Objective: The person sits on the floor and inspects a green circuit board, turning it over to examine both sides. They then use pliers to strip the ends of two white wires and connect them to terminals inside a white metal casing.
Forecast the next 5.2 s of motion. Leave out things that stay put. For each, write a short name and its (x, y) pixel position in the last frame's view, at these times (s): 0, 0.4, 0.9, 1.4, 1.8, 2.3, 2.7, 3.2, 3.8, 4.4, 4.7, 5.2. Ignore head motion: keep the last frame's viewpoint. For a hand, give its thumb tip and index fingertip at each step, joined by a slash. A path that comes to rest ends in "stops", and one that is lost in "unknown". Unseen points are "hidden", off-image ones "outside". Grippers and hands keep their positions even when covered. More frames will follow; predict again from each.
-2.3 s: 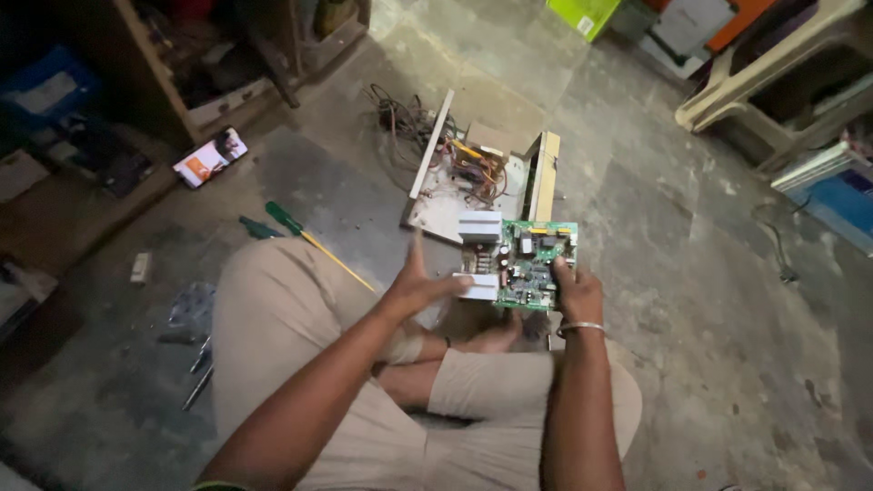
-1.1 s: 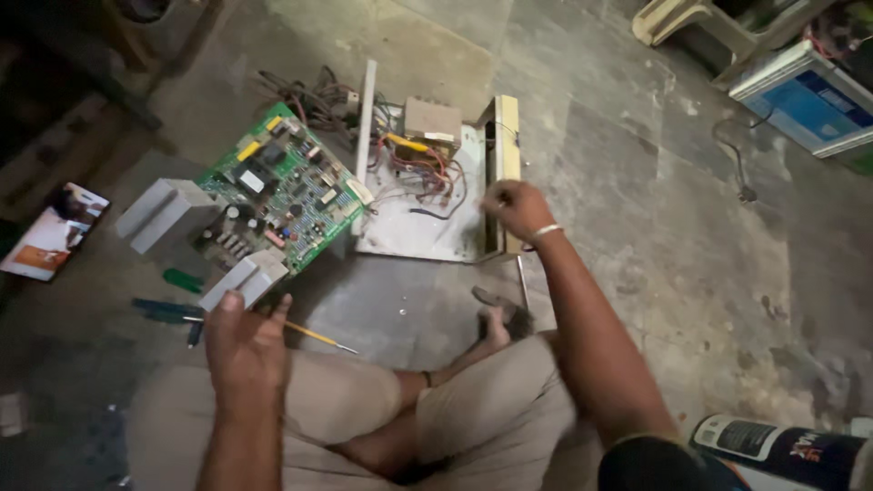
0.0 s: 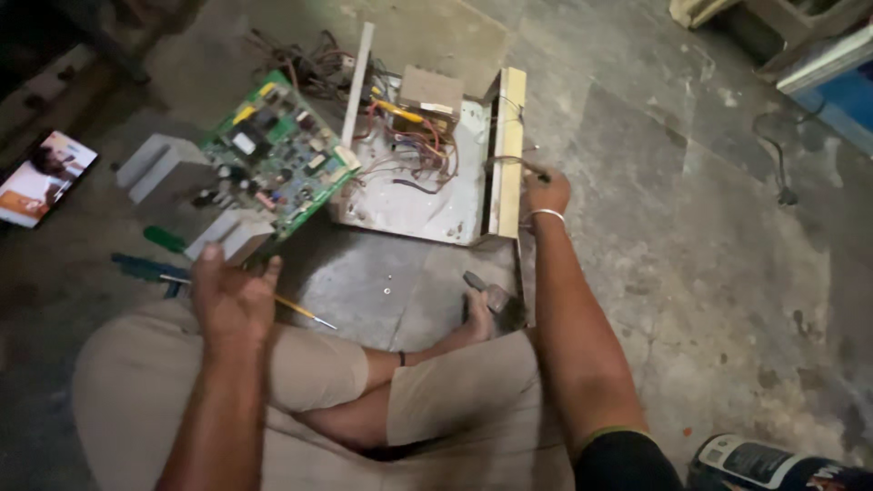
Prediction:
green circuit board with heat sinks: (248, 173) (240, 181) (231, 187) (225, 183) (283, 215) (371, 318) (365, 315) (383, 281) (391, 272) (394, 279) (402, 262) (411, 247)
bundle of coloured wires with connectors: (423, 153) (423, 153) (423, 153) (423, 153) (420, 146) (418, 129) (422, 133) (420, 130) (422, 136) (423, 139) (425, 129) (429, 129)
thick reddish-brown lead wire: (521, 164) (508, 160) (518, 180) (527, 199) (534, 214) stops
left hand: (210, 250)/(220, 230) (215, 252)/(204, 228) (207, 250)/(200, 228) (200, 244)/(196, 229) (240, 275)/(227, 241) (320, 373)/(311, 326) (314, 373)/(304, 328) (352, 302)/(340, 288) (359, 282)/(346, 277) (365, 286)/(353, 281) (364, 268)/(365, 262) (373, 249)/(374, 239)
right hand: (529, 173)/(533, 164) (521, 162)/(531, 137) (491, 160)/(500, 128) (446, 207)/(444, 192) (421, 170)/(449, 140) (415, 144)/(421, 130) (420, 149)/(422, 157) (420, 134)/(415, 138) (419, 160)/(426, 157) (413, 159)/(410, 161) (423, 134)/(415, 137) (430, 128)/(422, 125)

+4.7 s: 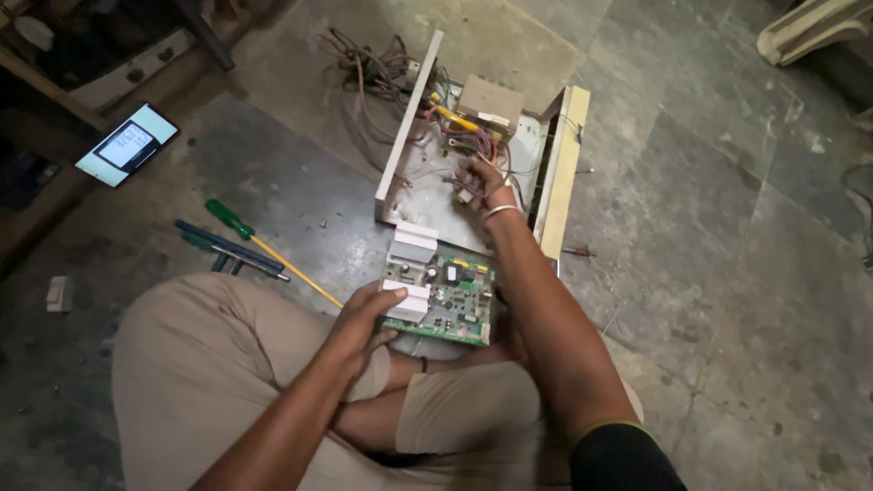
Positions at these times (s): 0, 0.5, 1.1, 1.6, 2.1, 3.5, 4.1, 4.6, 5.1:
green circuit board with heat sinks: (436, 291) (447, 276) (437, 249) (434, 254) (442, 258) (436, 250) (435, 248) (441, 230) (434, 243)
bundle of coloured wires with connectors: (476, 157) (481, 158) (466, 155) (467, 151) (464, 149) (459, 166) stops
left hand: (399, 293)/(400, 284) (410, 274)/(411, 261) (404, 263)/(400, 238) (407, 265)/(402, 244) (415, 269)/(408, 251) (379, 236)/(381, 247) (392, 312)/(391, 305) (413, 292)/(415, 287) (398, 284)/(401, 282)
right hand: (474, 160)/(465, 162) (482, 156)/(474, 152) (475, 162)/(469, 157) (476, 162)/(468, 159) (474, 161)/(468, 158) (435, 277)/(429, 243) (435, 273)/(429, 238) (437, 260)/(446, 221) (434, 270)/(434, 230)

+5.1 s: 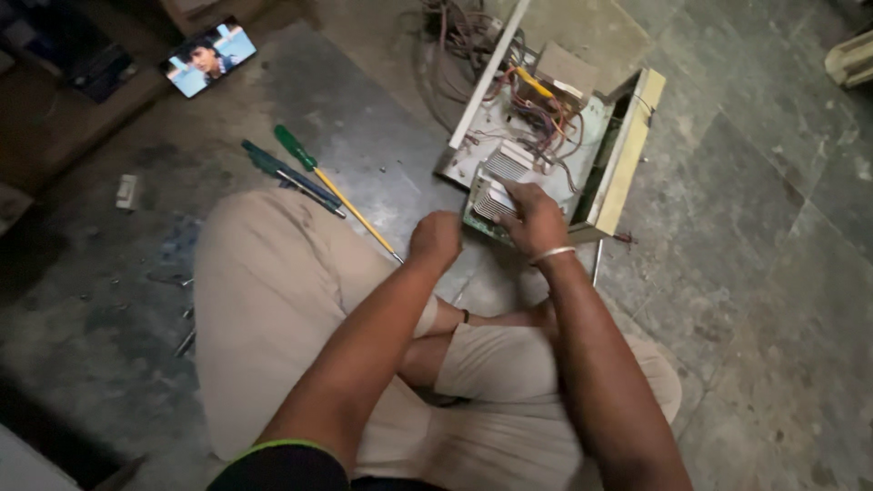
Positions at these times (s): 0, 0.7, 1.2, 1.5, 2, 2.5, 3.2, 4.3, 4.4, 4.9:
left hand: (448, 232)/(450, 231) (390, 160)/(391, 161) (449, 172)/(447, 169) (459, 178)/(462, 178) (461, 188)/(467, 179) (466, 195)/(474, 187) (467, 194)/(474, 190) (466, 189)/(472, 184) stops

